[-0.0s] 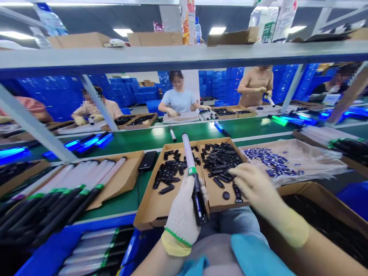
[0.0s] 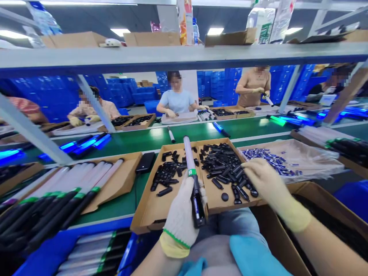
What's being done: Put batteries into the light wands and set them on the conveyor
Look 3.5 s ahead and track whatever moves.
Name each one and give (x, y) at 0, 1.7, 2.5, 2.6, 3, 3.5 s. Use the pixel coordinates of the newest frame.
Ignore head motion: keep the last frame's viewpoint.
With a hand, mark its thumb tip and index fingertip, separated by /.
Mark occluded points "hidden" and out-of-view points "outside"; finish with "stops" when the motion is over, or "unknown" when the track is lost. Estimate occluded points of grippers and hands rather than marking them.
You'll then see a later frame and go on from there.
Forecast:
light wand with black handle: (193, 178) (202, 177) (210, 176) (211, 178) (212, 184) (197, 184)
blue battery: (196, 207) hidden (203, 202) (206, 205) (212, 214) (198, 212)
blue battery: hidden hidden hidden (260, 164) (220, 202) (202, 212)
left hand: (193, 178)/(196, 177) (201, 175)/(207, 175) (208, 176)/(215, 183) (209, 180)/(216, 187) (211, 185)/(219, 192) (194, 185)/(201, 188)
right hand: (248, 173)/(243, 171) (214, 206)/(206, 204) (258, 170)/(260, 173) (257, 167)/(255, 166) (219, 206)/(221, 205) (216, 200)/(207, 192)

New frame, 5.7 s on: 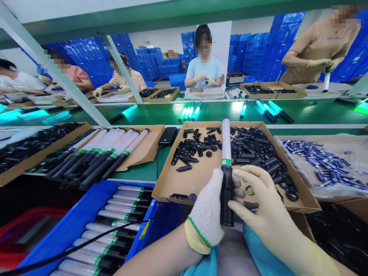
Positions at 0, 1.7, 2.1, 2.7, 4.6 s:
light wand with black handle: hidden (109, 162) (156, 133) (238, 169) (245, 171)
left hand: (226, 181)/(227, 175) (110, 165)/(108, 166) (163, 148)/(160, 150) (235, 173)/(245, 176) (245, 176)/(252, 189)

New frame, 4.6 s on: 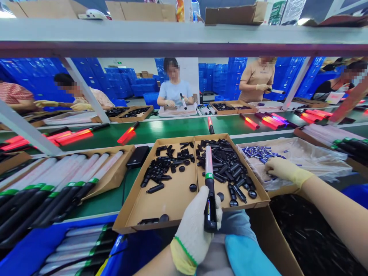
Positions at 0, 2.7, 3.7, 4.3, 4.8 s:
light wand with black handle: (209, 182) (159, 178) (175, 178) (178, 177) (181, 176)
blue battery: (209, 211) (164, 205) hidden hidden hidden
black battery cover: hidden hidden (168, 221) (181, 219) (185, 218)
left hand: (209, 187)/(216, 198) (155, 187)/(163, 185) (171, 214)/(173, 193) unknown
right hand: (265, 171)/(270, 173) (185, 193)/(171, 181) (172, 210)/(165, 208) (189, 208)/(176, 204) (193, 204)/(192, 177)

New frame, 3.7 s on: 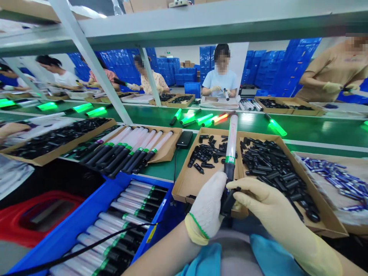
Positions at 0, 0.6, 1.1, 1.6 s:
light wand with black handle: (230, 163) (237, 164) (244, 164) (242, 136)
black battery cover: (229, 200) (244, 203) (248, 204) hidden
right hand: (234, 192)/(225, 188) (251, 196)/(239, 188) (255, 194)/(259, 168) (251, 161)/(237, 154)

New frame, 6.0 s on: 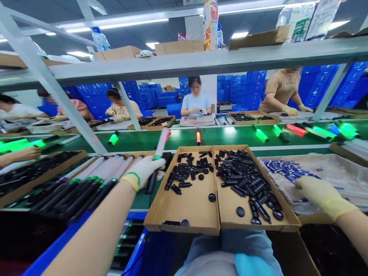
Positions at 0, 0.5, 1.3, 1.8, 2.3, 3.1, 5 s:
light wand with black handle: (157, 159) (217, 195) (213, 194) (210, 194) (225, 201) (222, 194) (168, 193)
blue battery: hidden hidden (223, 232) (217, 225) (221, 239) hidden (170, 226)
left hand: (174, 161)/(170, 163) (217, 185)/(223, 193) (212, 187)/(220, 197) (208, 186)/(214, 191) (222, 191)/(233, 203) (222, 191)/(229, 202) (167, 190)/(177, 197)

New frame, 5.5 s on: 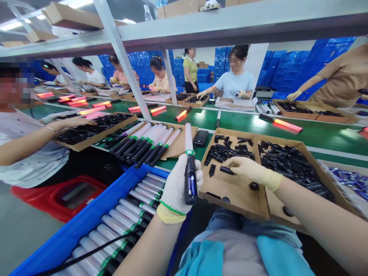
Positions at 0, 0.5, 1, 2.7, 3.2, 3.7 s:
light wand with black handle: (190, 158) (244, 179) (258, 181) hidden hidden hidden
light wand with black handle: hidden hidden hidden (163, 147) (203, 156) (271, 170)
blue battery: (190, 185) (240, 212) hidden hidden hidden hidden
blue battery: (194, 185) (244, 214) hidden hidden hidden hidden
black battery cover: (227, 170) (254, 193) (261, 224) hidden hidden hidden
left hand: (190, 157)/(200, 162) (237, 175)/(250, 189) (254, 177)/(263, 193) (168, 148)/(164, 149) unknown
right hand: (230, 169)/(224, 169) (264, 188)/(254, 187) (268, 212)/(256, 215) unknown

